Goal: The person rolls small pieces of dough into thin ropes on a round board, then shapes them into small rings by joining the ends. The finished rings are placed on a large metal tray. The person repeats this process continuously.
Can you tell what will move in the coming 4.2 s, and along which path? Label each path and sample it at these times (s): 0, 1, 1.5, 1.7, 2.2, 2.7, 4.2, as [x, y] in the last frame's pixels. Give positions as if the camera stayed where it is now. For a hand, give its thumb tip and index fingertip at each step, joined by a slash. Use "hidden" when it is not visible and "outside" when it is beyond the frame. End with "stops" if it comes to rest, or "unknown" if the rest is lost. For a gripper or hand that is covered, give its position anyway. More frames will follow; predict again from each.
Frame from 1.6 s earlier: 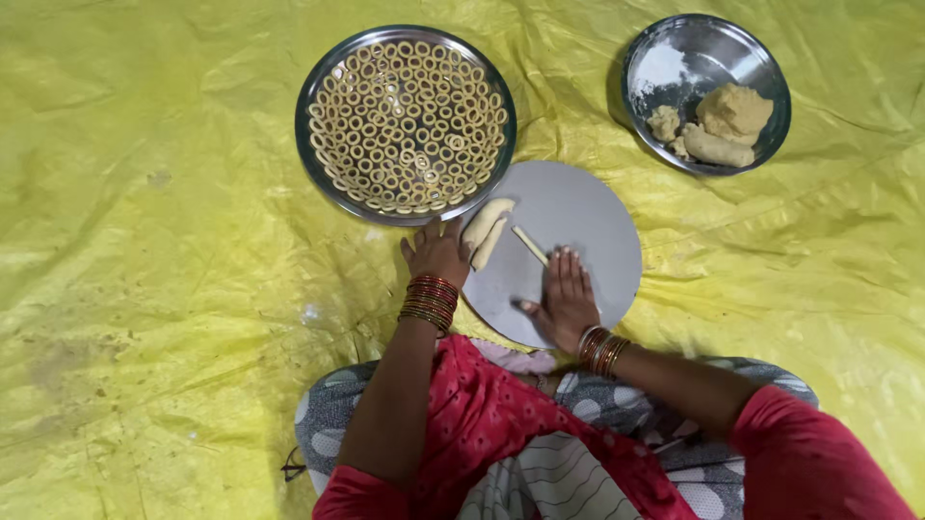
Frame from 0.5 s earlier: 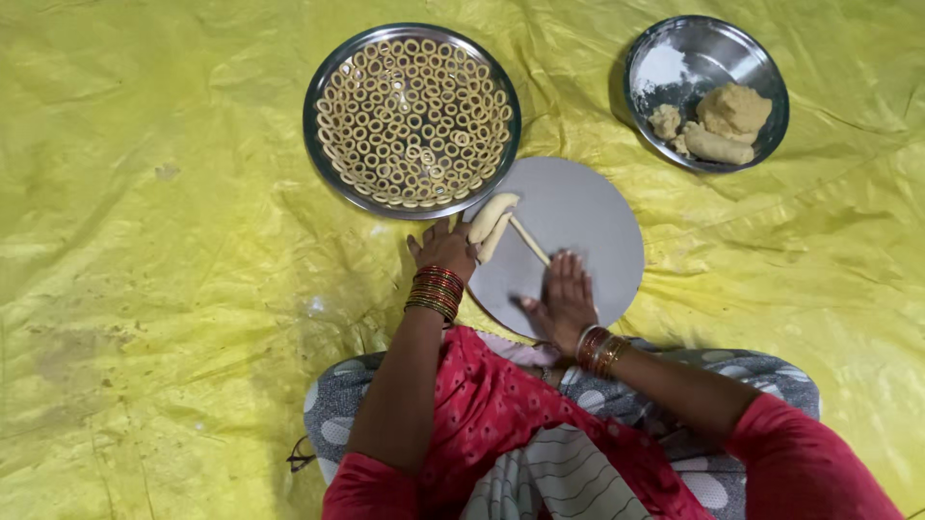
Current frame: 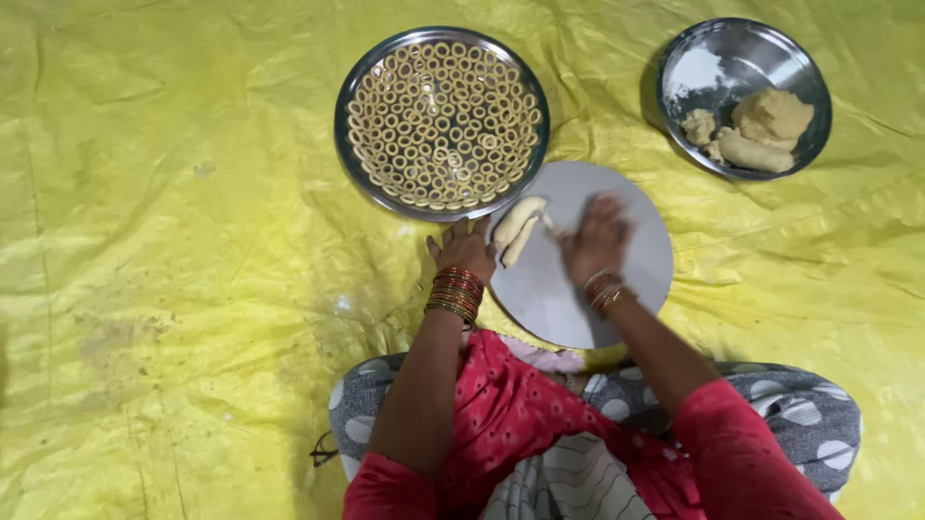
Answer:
long thin dough rope: [561, 235] [592, 220] [595, 286] [612, 293] [573, 283] hidden [612, 232]
left hand: [494, 247]/[483, 213] [515, 244]/[511, 221] [562, 267]/[566, 257] [541, 253]/[549, 249] [504, 212]/[498, 196] [498, 222]/[477, 196] [500, 224]/[465, 189]
right hand: [558, 231]/[602, 195] [612, 249]/[618, 240] [591, 261]/[584, 261] [601, 266]/[595, 265] [579, 291]/[583, 272] [582, 219]/[632, 190] [611, 235]/[654, 205]

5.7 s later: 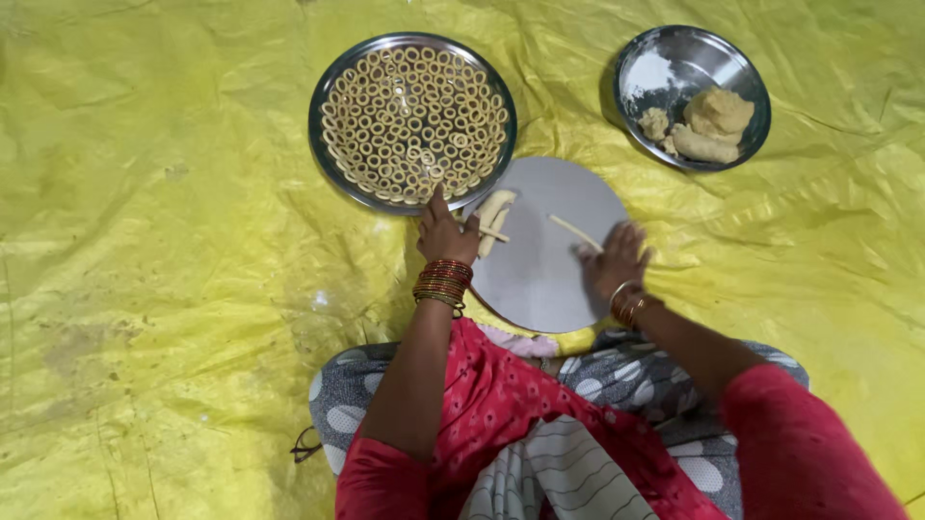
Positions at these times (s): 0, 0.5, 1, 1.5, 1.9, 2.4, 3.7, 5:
long thin dough rope: [581, 235] [556, 259] [528, 271] [517, 263] [555, 243] [545, 232] [561, 257] [564, 255]
right hand: [579, 244]/[626, 221] [569, 269]/[608, 238] [513, 269]/[551, 229] [516, 258]/[552, 216] [556, 192]/[602, 164] [542, 200]/[585, 169] [526, 282]/[564, 247] [553, 287]/[590, 248]

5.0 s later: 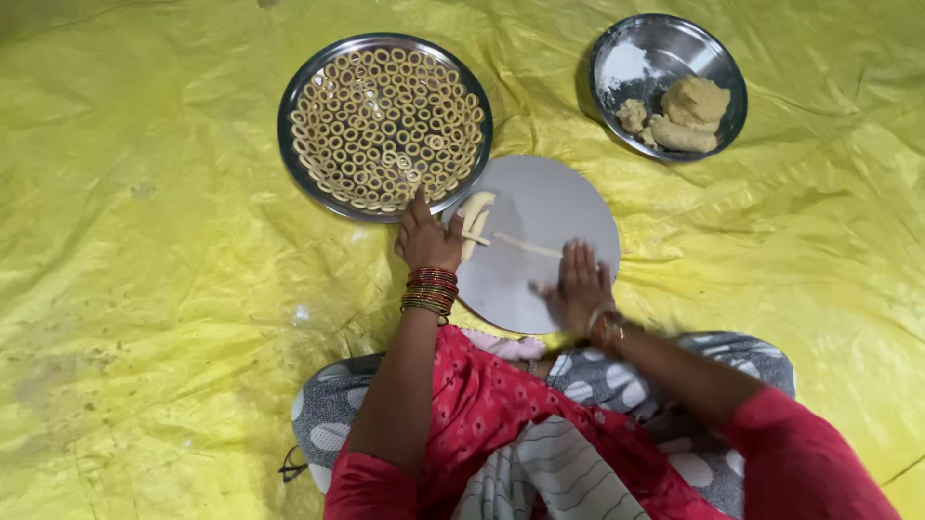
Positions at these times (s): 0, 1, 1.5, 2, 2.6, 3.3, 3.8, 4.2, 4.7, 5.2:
long thin dough rope: [546, 251] [573, 238] [571, 213] [558, 246] [554, 253] [556, 237] [557, 241] [557, 220] [549, 249] [551, 248]
right hand: [537, 283]/[572, 243] [565, 269]/[607, 235] [572, 238]/[615, 201] [582, 304]/[619, 257] [565, 304]/[598, 263] [551, 277]/[584, 240] [547, 283]/[582, 245] [551, 267]/[586, 226] [558, 295]/[599, 258] [558, 302]/[599, 266]

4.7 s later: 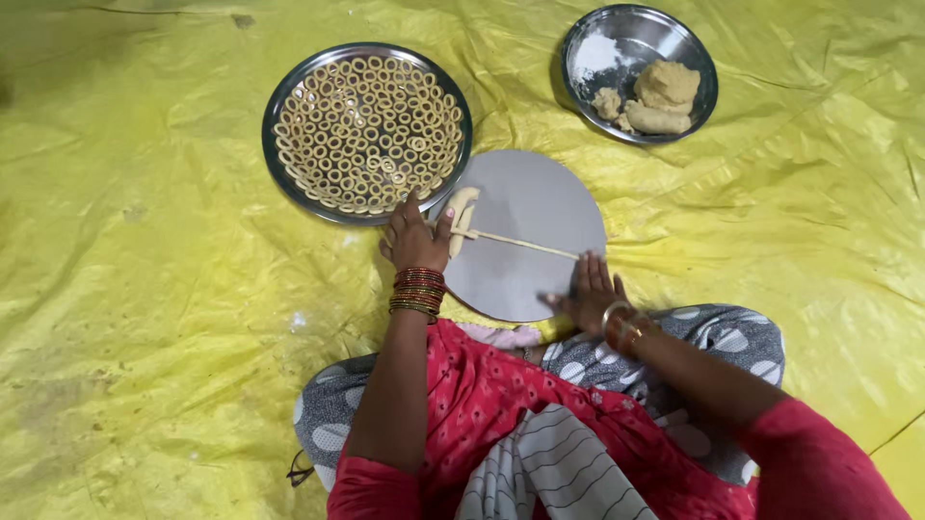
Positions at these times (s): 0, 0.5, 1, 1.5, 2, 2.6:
long thin dough rope: [533, 246] [535, 245] [545, 220] [543, 209] stops
right hand: [546, 289]/[583, 250] [547, 297]/[585, 258] [594, 268]/[628, 220] [562, 254]/[598, 216] [555, 261]/[591, 223] [560, 277]/[593, 238]

